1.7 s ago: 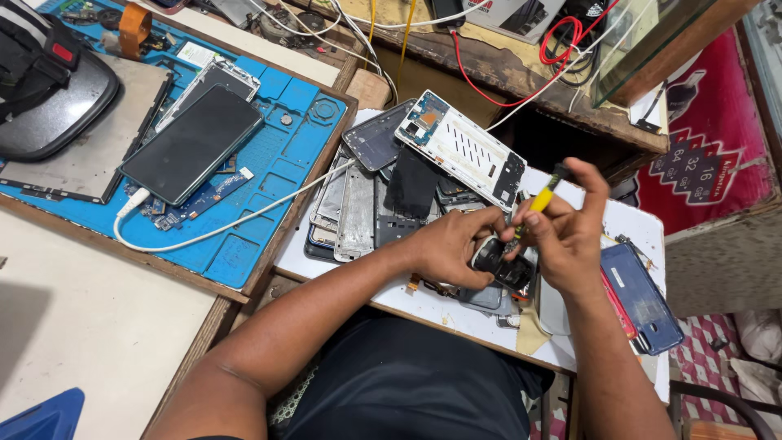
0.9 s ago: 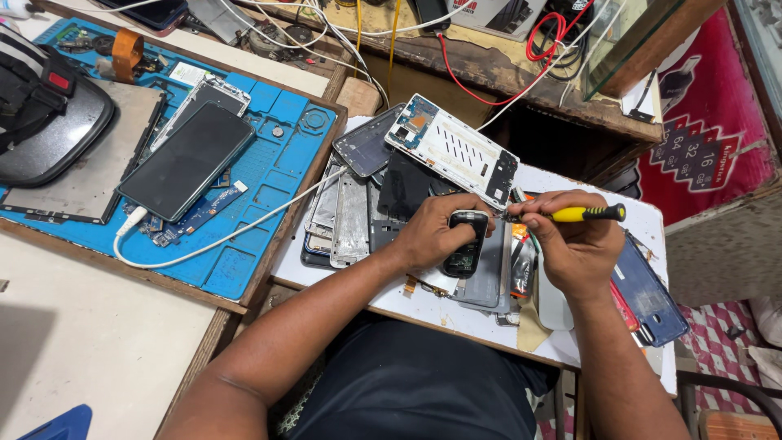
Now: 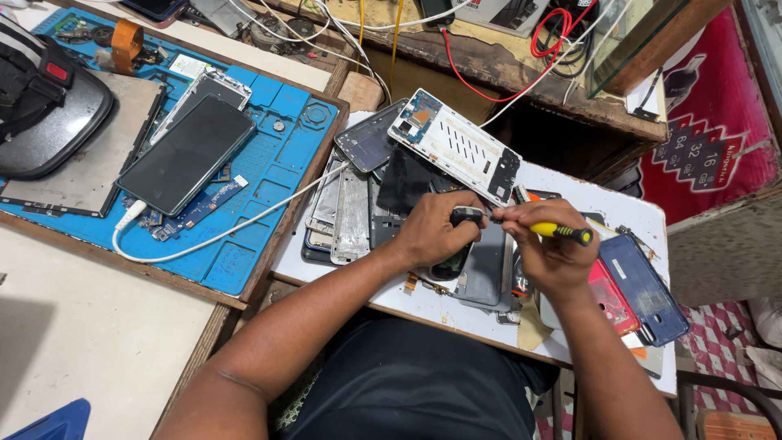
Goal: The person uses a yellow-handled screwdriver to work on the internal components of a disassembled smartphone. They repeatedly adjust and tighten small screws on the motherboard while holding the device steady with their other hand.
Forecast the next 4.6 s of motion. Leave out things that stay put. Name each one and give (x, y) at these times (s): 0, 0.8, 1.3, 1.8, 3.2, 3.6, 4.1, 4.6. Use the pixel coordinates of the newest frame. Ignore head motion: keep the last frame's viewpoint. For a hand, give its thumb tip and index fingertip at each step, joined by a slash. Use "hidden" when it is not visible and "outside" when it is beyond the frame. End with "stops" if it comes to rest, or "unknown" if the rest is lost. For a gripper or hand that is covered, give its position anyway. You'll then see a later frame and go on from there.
yellow and black screwdriver: (544, 229) (540, 193) (560, 207) (564, 206) (594, 189) (579, 213) (569, 222) (547, 228)
small black phone with exposed circuit board: (456, 244) (454, 249) (453, 247) (454, 246) (479, 233) (477, 258) (493, 241) (489, 246)
left hand: (475, 222)/(481, 221) (481, 197)/(486, 218) (482, 195)/(488, 214) (481, 195)/(488, 214) (472, 214)/(480, 185) (471, 266)/(506, 222) (488, 246)/(501, 218) (488, 251)/(497, 218)
right hand: (507, 223)/(522, 219) (523, 195)/(526, 189) (528, 207)/(542, 198) (535, 206)/(548, 196) (573, 195)/(638, 166) (557, 216)/(622, 206) (548, 225)/(612, 213) (524, 234)/(584, 225)

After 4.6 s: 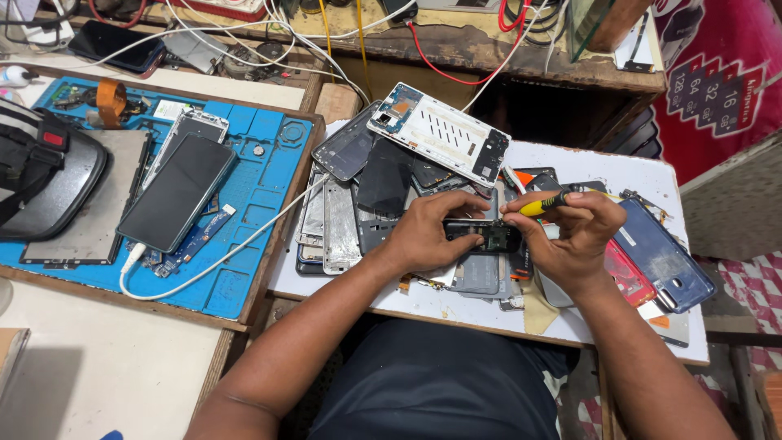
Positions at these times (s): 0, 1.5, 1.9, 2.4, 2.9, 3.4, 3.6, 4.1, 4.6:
yellow and black screwdriver: (532, 209) (501, 207) (505, 208) (507, 203) (502, 205) (502, 203) (515, 199) (504, 208) (514, 208)
left hand: (480, 242)/(485, 206) (476, 241)/(469, 196) (477, 240)/(471, 187) (475, 243)/(472, 195) stops
right hand: (512, 219)/(566, 200) (498, 220)/(517, 195) (502, 213)/(531, 191) (508, 212)/(534, 190) (503, 217)/(524, 190) (510, 219)/(524, 200) (514, 202)/(548, 177) (507, 221)/(532, 198) (504, 210)/(544, 184)

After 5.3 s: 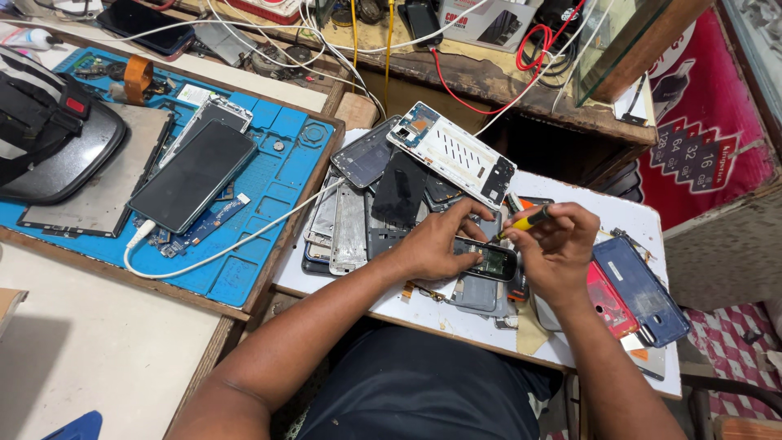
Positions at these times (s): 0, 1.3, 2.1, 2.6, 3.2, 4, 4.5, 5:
right hand: (511, 230)/(553, 203) (526, 226)/(570, 204) (507, 238)/(549, 211) (504, 238)/(546, 215) (519, 228)/(557, 207) (508, 239)/(550, 215) (512, 233)/(559, 216) (519, 227)/(562, 208)

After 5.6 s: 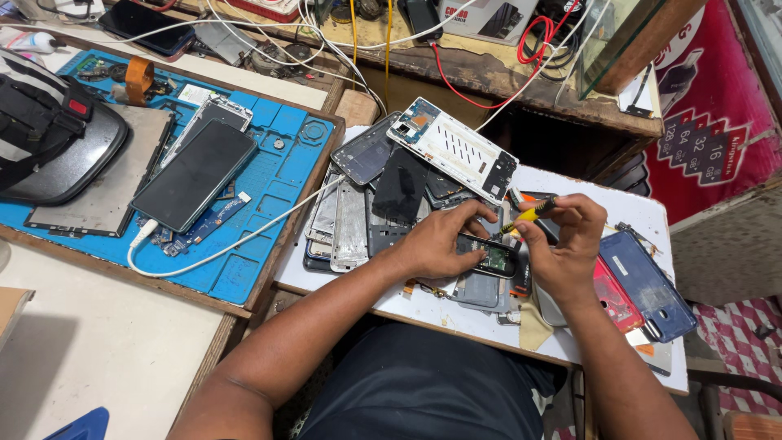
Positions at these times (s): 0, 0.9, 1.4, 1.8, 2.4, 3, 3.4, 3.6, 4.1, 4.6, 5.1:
right hand: (519, 223)/(558, 201) (522, 223)/(559, 201) (528, 220)/(558, 200) (522, 223)/(555, 200) (521, 227)/(551, 201) (511, 233)/(552, 212) (507, 237)/(543, 207) (518, 227)/(550, 203) (509, 232)/(546, 209) (506, 231)/(547, 215) (533, 220)/(576, 201)

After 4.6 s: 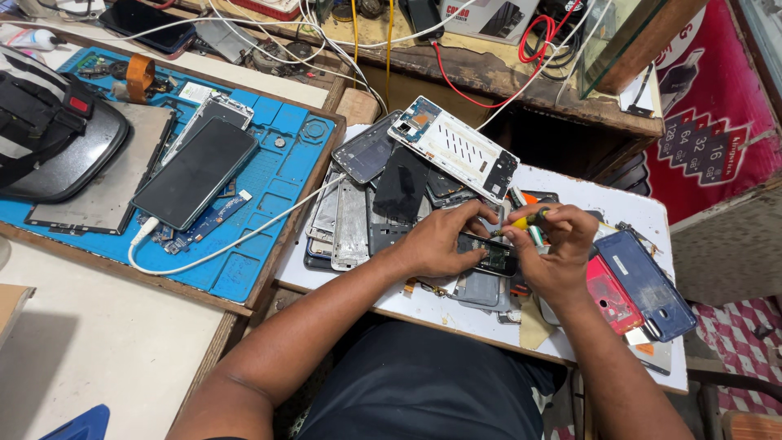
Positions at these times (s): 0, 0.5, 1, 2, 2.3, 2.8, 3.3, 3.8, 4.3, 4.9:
yellow and black screwdriver: (519, 224) (542, 214) (530, 216) (526, 216) (520, 224) (523, 222) (522, 218) (521, 217) (511, 225) (529, 218)
left hand: (482, 256)/(493, 219) (484, 255)/(493, 219) (484, 255)/(493, 220) (491, 278)/(497, 223) stops
right hand: (509, 229)/(550, 212) (536, 217)/(579, 198) (523, 222)/(562, 201) (520, 222)/(555, 200) (505, 231)/(546, 212) (510, 225)/(550, 206) (514, 224)/(545, 200) (512, 225)/(547, 197) (509, 231)/(531, 216) (524, 224)/(557, 200)

